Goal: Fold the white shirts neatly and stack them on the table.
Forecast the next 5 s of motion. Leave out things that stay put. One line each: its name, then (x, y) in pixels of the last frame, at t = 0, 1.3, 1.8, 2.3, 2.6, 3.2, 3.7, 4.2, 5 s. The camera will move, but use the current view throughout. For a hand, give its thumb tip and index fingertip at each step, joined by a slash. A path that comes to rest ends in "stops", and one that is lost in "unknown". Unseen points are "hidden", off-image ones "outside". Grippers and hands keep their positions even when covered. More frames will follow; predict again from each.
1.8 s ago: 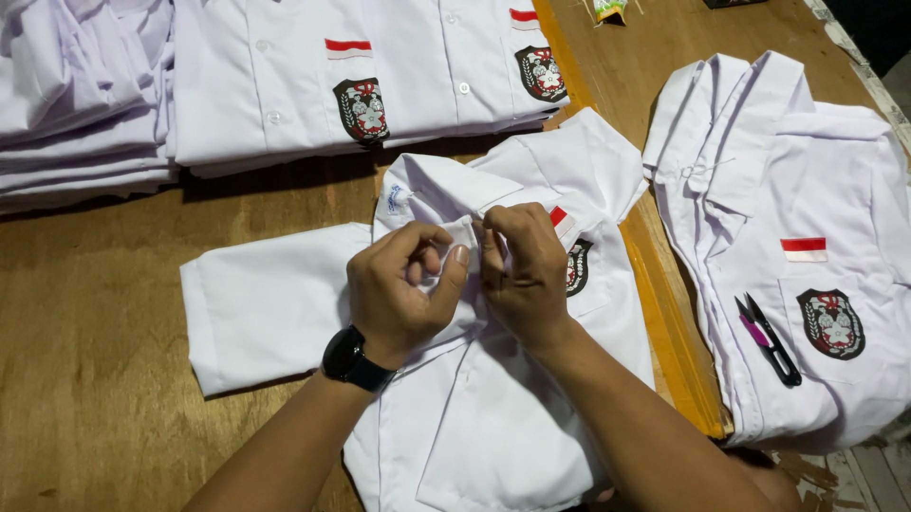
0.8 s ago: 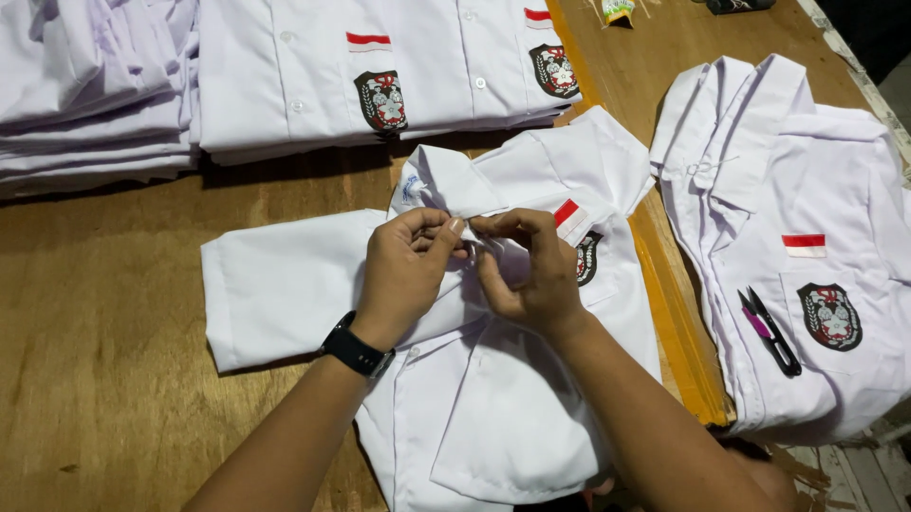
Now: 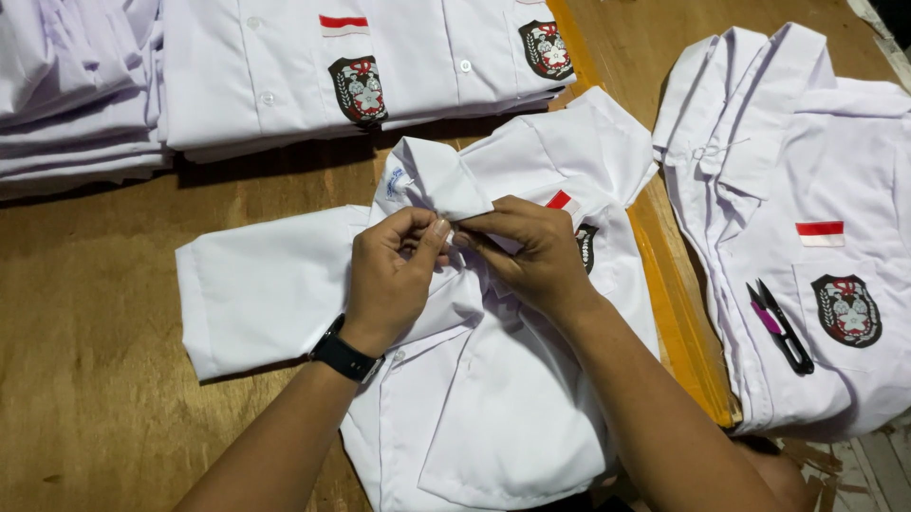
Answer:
left hand: (445, 219)/(452, 235) (464, 248)/(469, 232) (468, 245)/(472, 239) (463, 242)/(468, 240) (466, 244)/(468, 242) (472, 249)/(470, 247) (470, 238)/(467, 241) (477, 251)/(440, 213) (475, 245)/(460, 236)
right hand: (463, 233)/(456, 226) (480, 243)/(467, 223) (480, 246)/(477, 238) (476, 246)/(473, 236) (476, 248)/(471, 239) (478, 248)/(479, 247) (481, 246)/(477, 243) (467, 236)/(467, 236) (471, 221)/(475, 229)

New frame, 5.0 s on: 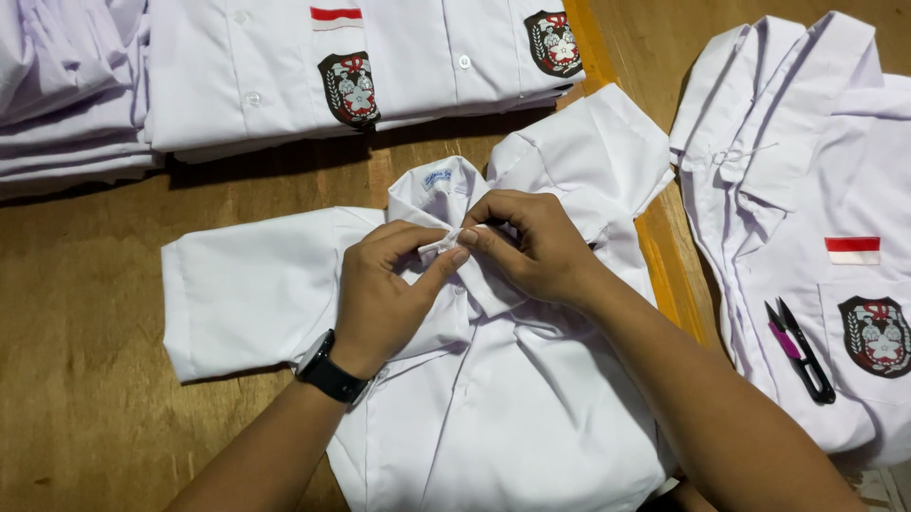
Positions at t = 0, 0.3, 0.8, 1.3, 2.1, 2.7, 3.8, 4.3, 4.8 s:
white short-sleeved shirt with flag patch and badge: (475, 323) (476, 323) (474, 323) (475, 327) (475, 331) (469, 327) (470, 330) (468, 338) (471, 351)
left hand: (466, 255)/(451, 245) (457, 245)/(456, 245) (472, 266)/(457, 255) (472, 269)/(447, 264) (449, 254)/(449, 252) (432, 232)/(442, 244) (428, 224)/(438, 241) (503, 300)/(487, 296) (436, 210)/(373, 257)
right hand: (462, 230)/(467, 238) (468, 239)/(468, 242) (470, 249)/(473, 248) (473, 254)/(477, 257) (465, 260)/(458, 242) (450, 255)/(462, 250) (451, 256)/(462, 256) (481, 226)/(475, 173) (540, 185)/(571, 225)

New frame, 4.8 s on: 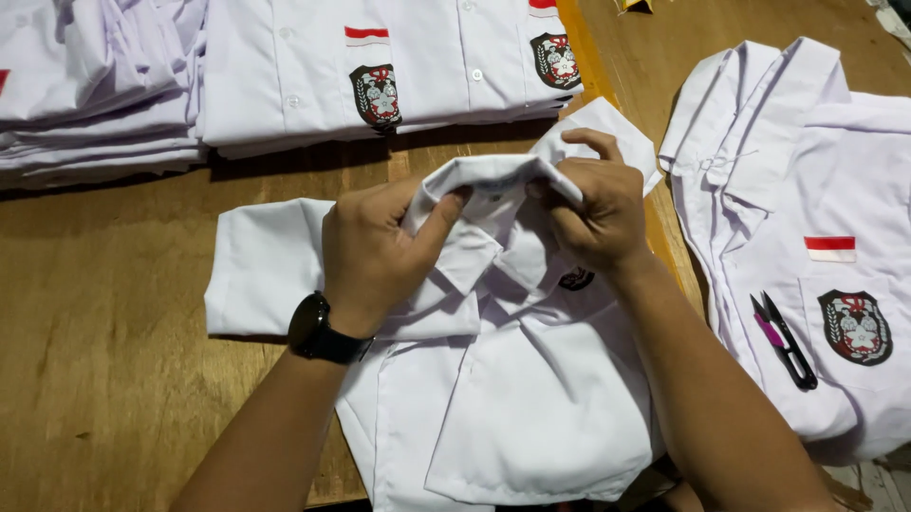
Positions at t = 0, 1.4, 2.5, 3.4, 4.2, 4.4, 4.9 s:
white short-sleeved shirt with flag patch and badge: (480, 324) outside (431, 342) (433, 363) (436, 338) (433, 331) (441, 343)
right hand: (543, 182)/(570, 217) outside (564, 447)/(560, 441) (414, 372)/(435, 368) (545, 459)/(550, 449) (555, 485)/(566, 469) outside

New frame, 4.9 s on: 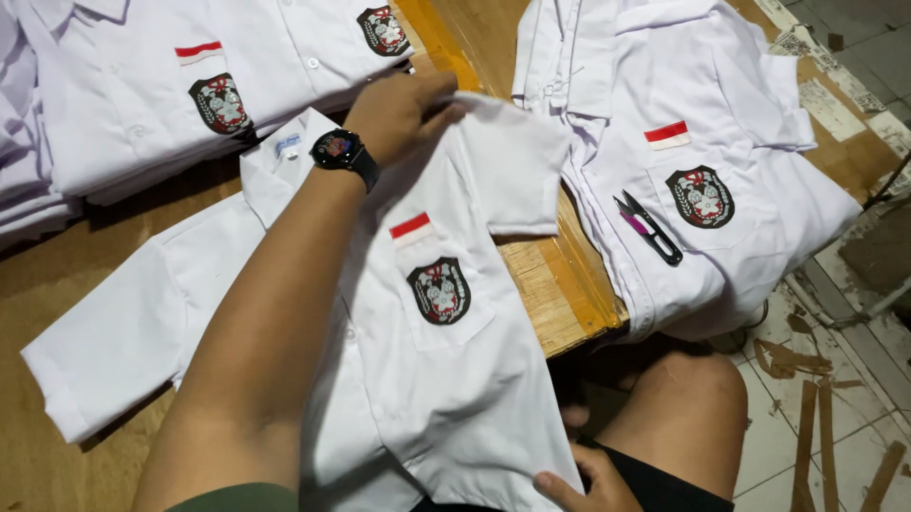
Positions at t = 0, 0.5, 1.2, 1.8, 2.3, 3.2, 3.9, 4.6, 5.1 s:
white short-sleeved shirt with flag patch and badge: (350, 316) (354, 312) (363, 302) stops
left hand: (463, 110)/(442, 106) (332, 165)/(326, 166) (327, 267)/(334, 259) (333, 257)/(340, 255) (327, 256)/(335, 258) (322, 258)/(330, 262) (323, 257)/(332, 262) (323, 256)/(332, 262) (326, 252)/(331, 251)
right hand: (535, 471)/(523, 447) (553, 435)/(565, 407) (342, 259)/(360, 257) (355, 258)/(354, 260) (357, 244)/(368, 254) (357, 256)/(364, 261) (348, 256)/(357, 261) (349, 260)/(353, 258) (344, 260)/(349, 257)

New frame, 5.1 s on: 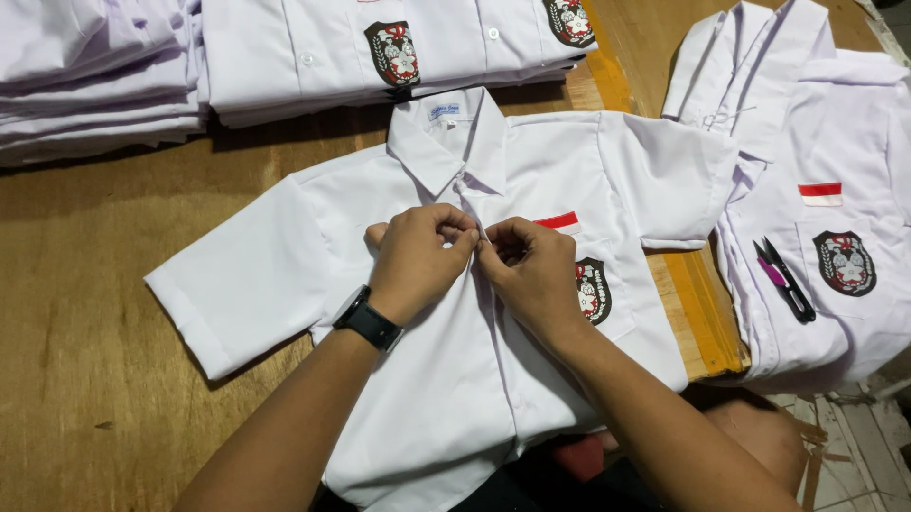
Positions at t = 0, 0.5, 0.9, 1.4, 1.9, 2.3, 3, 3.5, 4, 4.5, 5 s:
left hand: (472, 233)/(471, 232) (484, 216)/(475, 235) (476, 216)/(473, 235) (488, 227)/(464, 210) (493, 215)/(481, 230) (489, 213)/(481, 226) (478, 222)/(473, 232) (474, 223)/(475, 230) (477, 225)/(476, 231) (475, 229)/(466, 202) (479, 227)/(456, 204)
right hand: (483, 244)/(485, 242) (478, 248)/(481, 248) (479, 253)/(485, 254) (475, 260)/(477, 256) (484, 258)/(483, 255) (487, 264)/(478, 256) (487, 265)/(478, 256) (482, 272)/(474, 259) (482, 245)/(485, 244) (481, 247)/(482, 248) (491, 242)/(488, 249)

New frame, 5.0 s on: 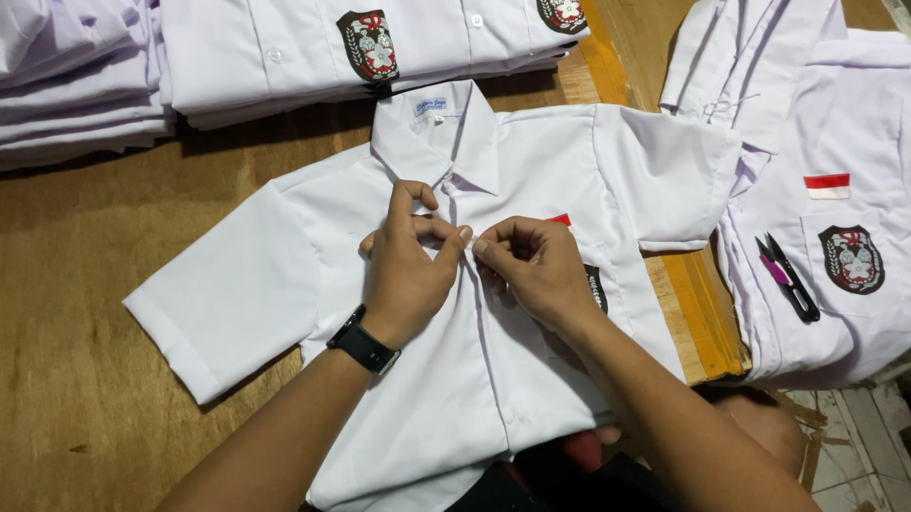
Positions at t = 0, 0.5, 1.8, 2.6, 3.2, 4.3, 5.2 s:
white short-sleeved shirt with flag patch and badge: (477, 296) (475, 296) (469, 298) (469, 299) (473, 304) (488, 314) (488, 320)
left hand: (466, 232)/(440, 209) (472, 235)/(457, 214) (464, 256)/(446, 217) (458, 240)/(447, 212) (445, 282)/(455, 200) (484, 327)/(487, 320) (480, 329)/(468, 320)
right hand: (478, 247)/(476, 254) (470, 256)/(474, 253) (478, 248)/(479, 257) (474, 243)/(476, 256) (472, 326)/(491, 326) (494, 323)/(501, 326) (505, 338)/(494, 344)

